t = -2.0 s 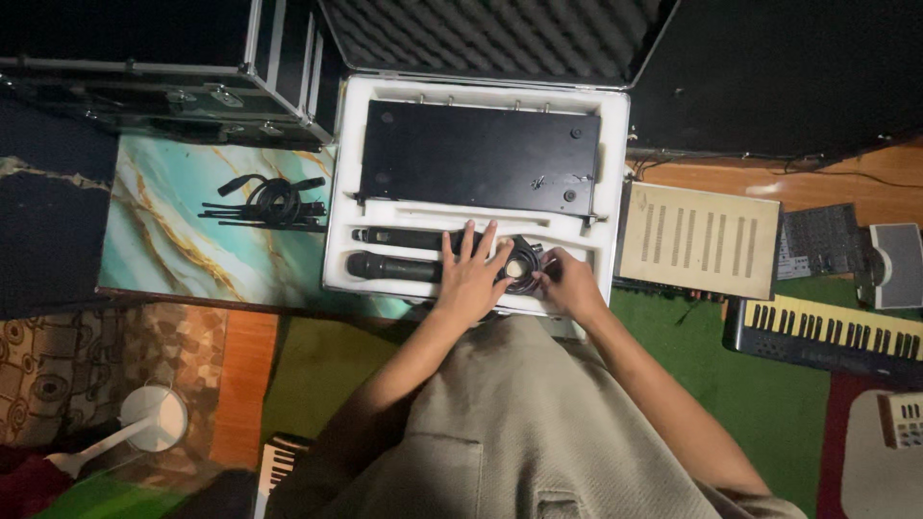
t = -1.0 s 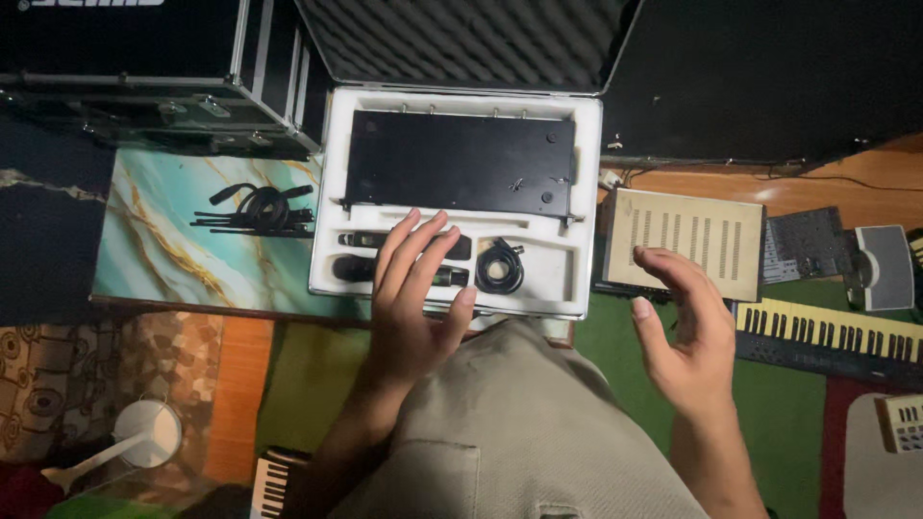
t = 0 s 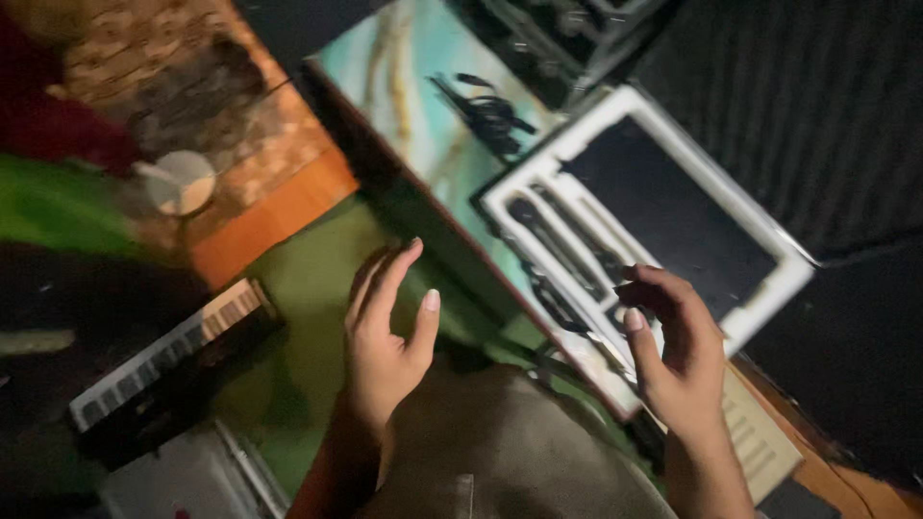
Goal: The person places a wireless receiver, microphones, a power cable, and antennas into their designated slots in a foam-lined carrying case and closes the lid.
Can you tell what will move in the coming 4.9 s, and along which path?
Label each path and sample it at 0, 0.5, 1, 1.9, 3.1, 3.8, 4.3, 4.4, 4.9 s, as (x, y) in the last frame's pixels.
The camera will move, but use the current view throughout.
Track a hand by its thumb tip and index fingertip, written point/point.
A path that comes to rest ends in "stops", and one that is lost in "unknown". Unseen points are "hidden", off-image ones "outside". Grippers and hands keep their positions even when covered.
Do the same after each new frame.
thick coiled black audio cable: (490, 117) (490, 117) (490, 117) (490, 117) (437, 69) (436, 67) (419, 20) (413, 17) (413, 42)
left hand: (431, 290)/(416, 245) (196, 267)/(192, 238) (187, 106)/(176, 74) outside (436, 73)/(447, 58) (446, 53)/(453, 57) outside outside (421, 14)/(441, 21)
right hand: (630, 314)/(642, 270) (418, 229)/(422, 202) (392, 107)/(402, 88) (396, 17)/(417, 7) (449, 74)/(464, 66) (449, 67)/(463, 69) (439, 25)/(447, 28) (423, 26)/(448, 24) (421, 48)/(443, 36)

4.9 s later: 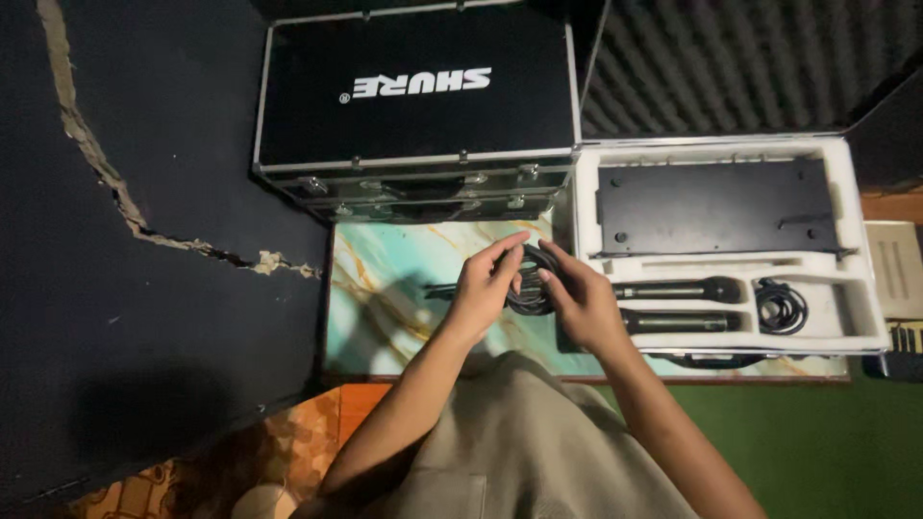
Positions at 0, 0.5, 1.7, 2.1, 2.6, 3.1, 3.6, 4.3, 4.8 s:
thick coiled black audio cable: (531, 280) (575, 307) outside outside outside outside outside outside outside
left hand: (520, 253)/(530, 238) (549, 298)/(563, 297) outside outside outside outside outside outside outside
right hand: (543, 278)/(542, 248) (591, 301)/(591, 272) outside outside outside outside outside outside outside

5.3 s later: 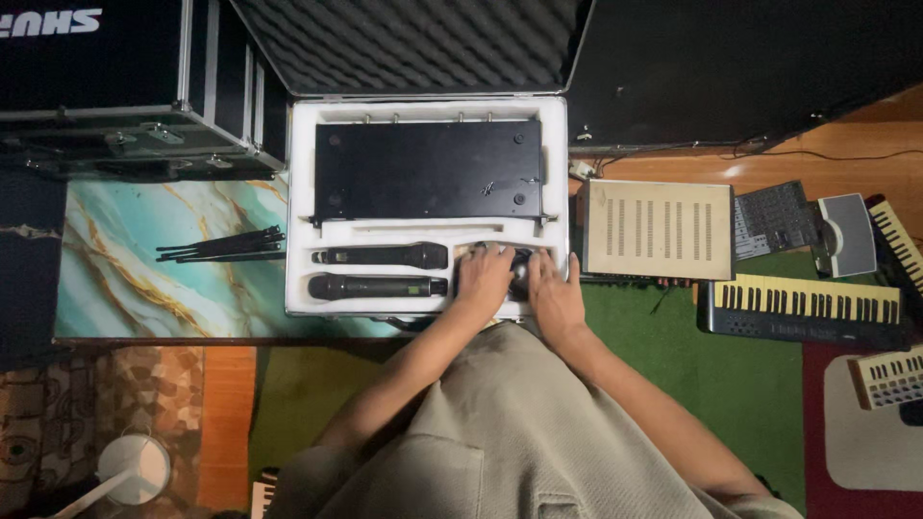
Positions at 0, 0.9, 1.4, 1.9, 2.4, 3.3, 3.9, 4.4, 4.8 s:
thick coiled black audio cable: (521, 272) (523, 272) (523, 268) (525, 267) (529, 264) (111, 333) stops
left hand: (511, 275)/(506, 257) (498, 274)/(492, 233) (491, 278)/(482, 243) (505, 286)/(484, 248) (512, 277)/(482, 232) (445, 385)/(408, 341) outside outside outside
right hand: (539, 284)/(536, 253) (538, 286)/(541, 250) (534, 289)/(528, 248) (528, 289)/(529, 248) (531, 278)/(536, 240) (551, 351)/(546, 298) (334, 445)/(298, 405) outside outside

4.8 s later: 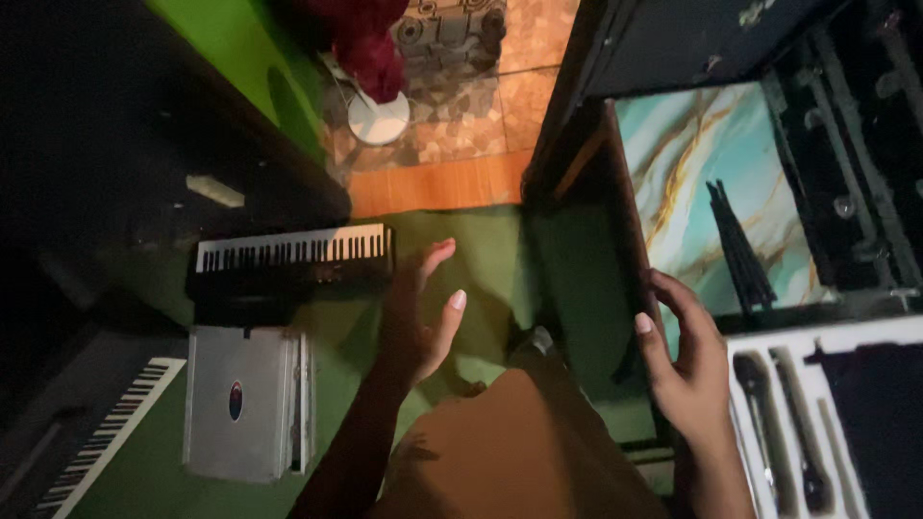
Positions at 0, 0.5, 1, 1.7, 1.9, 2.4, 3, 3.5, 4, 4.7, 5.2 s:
thin black rod antenna: (594, 187) (594, 187) (594, 187) (594, 187) (594, 187) (573, 182) (571, 188) (595, 181) (598, 182) (596, 212) (588, 312)
left hand: (459, 294)/(447, 248) (505, 174)/(501, 132) (565, 0)/outside outside (627, 8)/outside (577, 102)/(585, 98) (586, 101)/(588, 96) (611, 35)/(612, 40) (608, 17)/(615, 35) (616, 64)/(619, 76) (663, 177)/(664, 188)
right hand: (643, 316)/(656, 276) (664, 204)/(673, 168) (661, 95)/(686, 74) (676, 103)/(706, 91) (678, 106)/(705, 97) (625, 164)/(633, 156) (619, 184)/(631, 168) (678, 138)/(688, 134) (694, 168)/(699, 163) (699, 216)/(703, 212) (646, 359)/(658, 358)

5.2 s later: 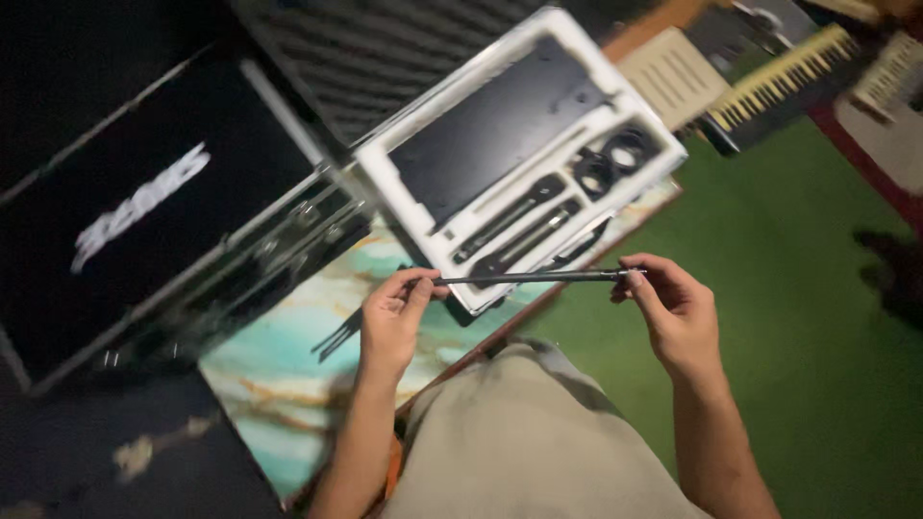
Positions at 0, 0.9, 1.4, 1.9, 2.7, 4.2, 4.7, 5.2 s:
thin black rod antenna: (534, 277) (819, 342) (762, 274) (641, 203) (574, 136) (501, 192) stops
left hand: (429, 282)/(436, 273) (753, 291)/(754, 285) (683, 261)/(680, 252) (561, 216)/(560, 208) (531, 164)/(523, 162) (548, 122)/(527, 108) (575, 136)/(544, 112) (565, 314)/(524, 312)
right hand: (632, 279)/(624, 262) outside (906, 286)/(892, 269) (745, 185)/(734, 171) (648, 76)/(634, 69) (635, 67)/(625, 46) (687, 48)/(667, 7) (616, 159)/(581, 140)

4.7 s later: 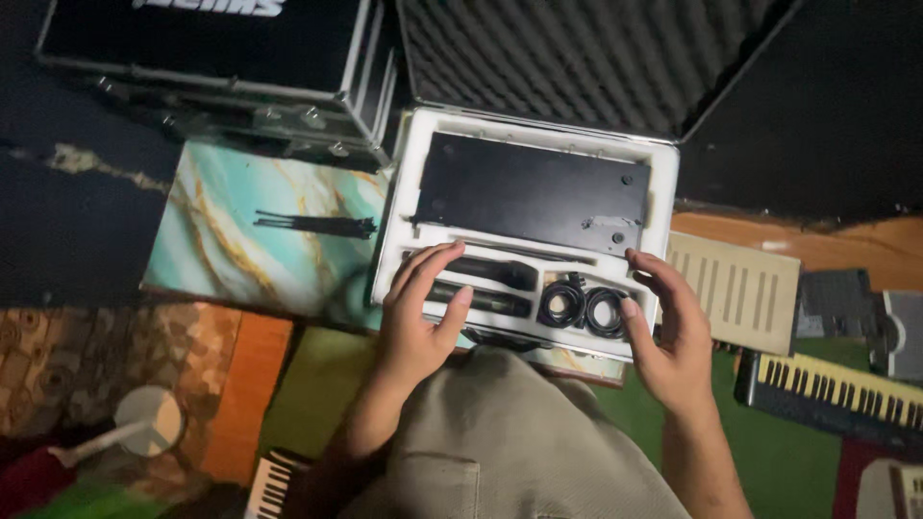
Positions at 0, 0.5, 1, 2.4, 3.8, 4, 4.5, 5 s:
thin black rod antenna: (314, 229) (314, 229) (314, 229) (314, 229) (316, 251) (318, 257) (312, 277) (317, 289)
left hand: (465, 287)/(457, 247) (313, 410)/(281, 379) outside outside (209, 247)/(210, 237) (197, 249)/(197, 242) (94, 261)/(109, 256) (83, 278)/(101, 272)
right hand: (627, 303)/(642, 259) (487, 332)/(477, 292) (337, 400)/(321, 367) (172, 273)/(184, 248) (318, 259)/(315, 243) (301, 263)/(298, 250) (268, 292)/(277, 273) (273, 321)/(284, 302)

